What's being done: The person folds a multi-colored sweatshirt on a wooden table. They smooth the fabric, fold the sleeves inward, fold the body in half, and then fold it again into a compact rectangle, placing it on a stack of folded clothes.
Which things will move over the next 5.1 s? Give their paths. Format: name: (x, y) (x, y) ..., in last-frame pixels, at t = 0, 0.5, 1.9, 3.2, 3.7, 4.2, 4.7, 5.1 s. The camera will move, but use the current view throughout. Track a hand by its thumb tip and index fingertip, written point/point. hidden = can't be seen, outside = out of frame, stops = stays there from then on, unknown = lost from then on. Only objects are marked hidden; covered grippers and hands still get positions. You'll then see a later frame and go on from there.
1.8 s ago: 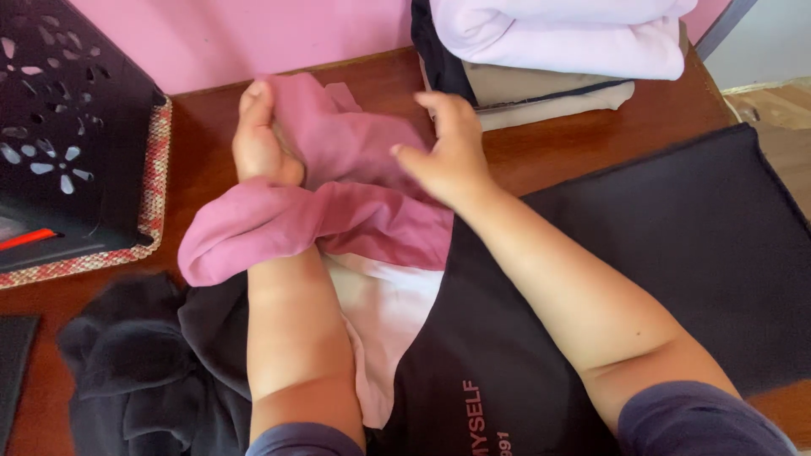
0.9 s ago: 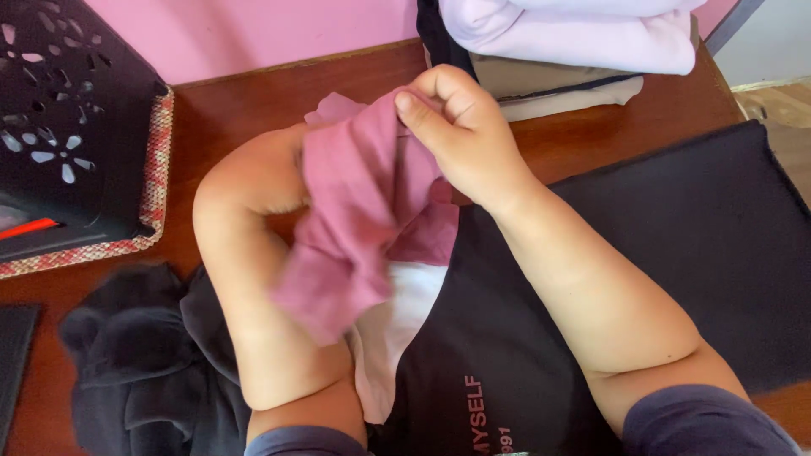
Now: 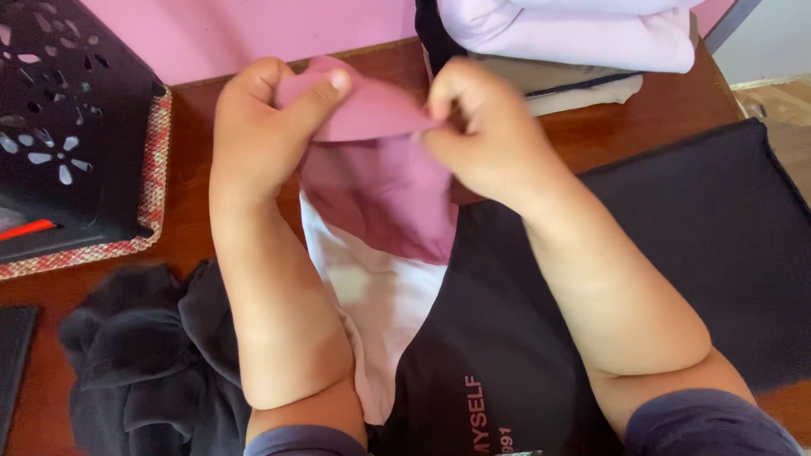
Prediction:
black, pink and white hooded sweatshirt: (466, 291) (473, 291) (474, 297) (476, 284) (488, 289) (515, 303) (511, 290) (516, 293)
left hand: (348, 84)/(290, 118) (380, 77)/(387, 46) (354, 83)/(328, 38) (328, 94)/(309, 11) (409, 233)/(392, 108) (462, 363)/(476, 344) (446, 385)/(468, 356) (415, 343)/(443, 307)
right hand: (428, 139)/(440, 126) (450, 71)/outside (507, 89)/(514, 53) (443, 161)/(414, 92) (642, 12)/outside unknown

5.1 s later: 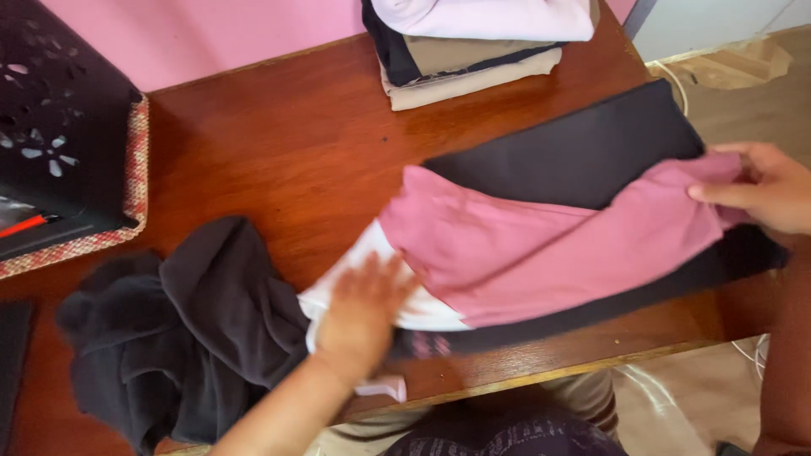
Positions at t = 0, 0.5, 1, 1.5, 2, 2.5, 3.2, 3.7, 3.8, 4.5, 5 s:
black, pink and white hooded sweatshirt: (482, 253) (451, 232) (451, 232) (457, 230) (456, 229) (471, 222) (470, 227) (423, 226) (398, 226) (495, 216) (499, 217)
left hand: (392, 302)/(415, 269) (323, 265)/(356, 221) (337, 286)/(370, 246) (366, 273)/(361, 241) (381, 169)/(353, 174) (456, 236)/(430, 178) (157, 235)/(134, 241) unknown
right hand: (697, 191)/(701, 159) (711, 134)/(726, 107) (707, 221)/(708, 176) (696, 222)/(697, 176) (707, 218)/(720, 173) (552, 247)/(574, 193) (576, 236)/(595, 185) (513, 245)/(520, 194) (466, 268)/(458, 196) (501, 199)/(486, 152) (493, 151)/(489, 127)

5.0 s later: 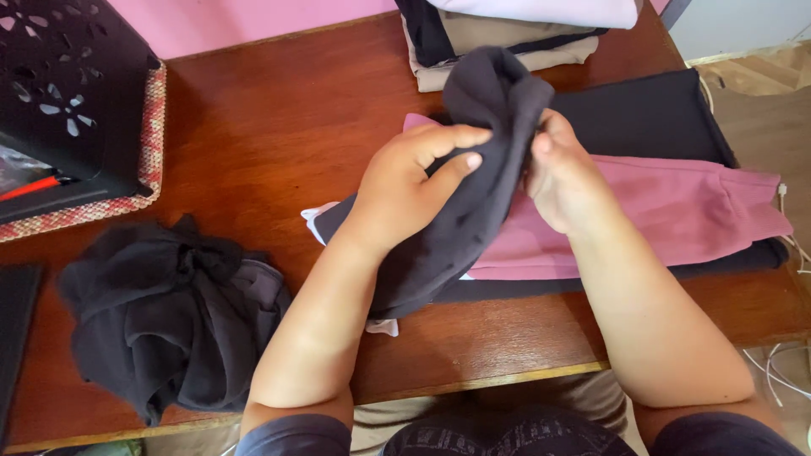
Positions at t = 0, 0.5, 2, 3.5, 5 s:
black, pink and white hooded sweatshirt: (520, 209) (548, 198) (574, 198) (543, 180) (480, 178)
left hand: (477, 158)/(489, 131) (393, 196)/(375, 192) (392, 159)/(388, 168) (544, 271)/(586, 238) (477, 259)/(500, 182)
right hand: (517, 140)/(512, 116) (681, 110)/(670, 93) (440, 205)/(461, 159) (614, 137)/(604, 127) (540, 223)/(537, 210)

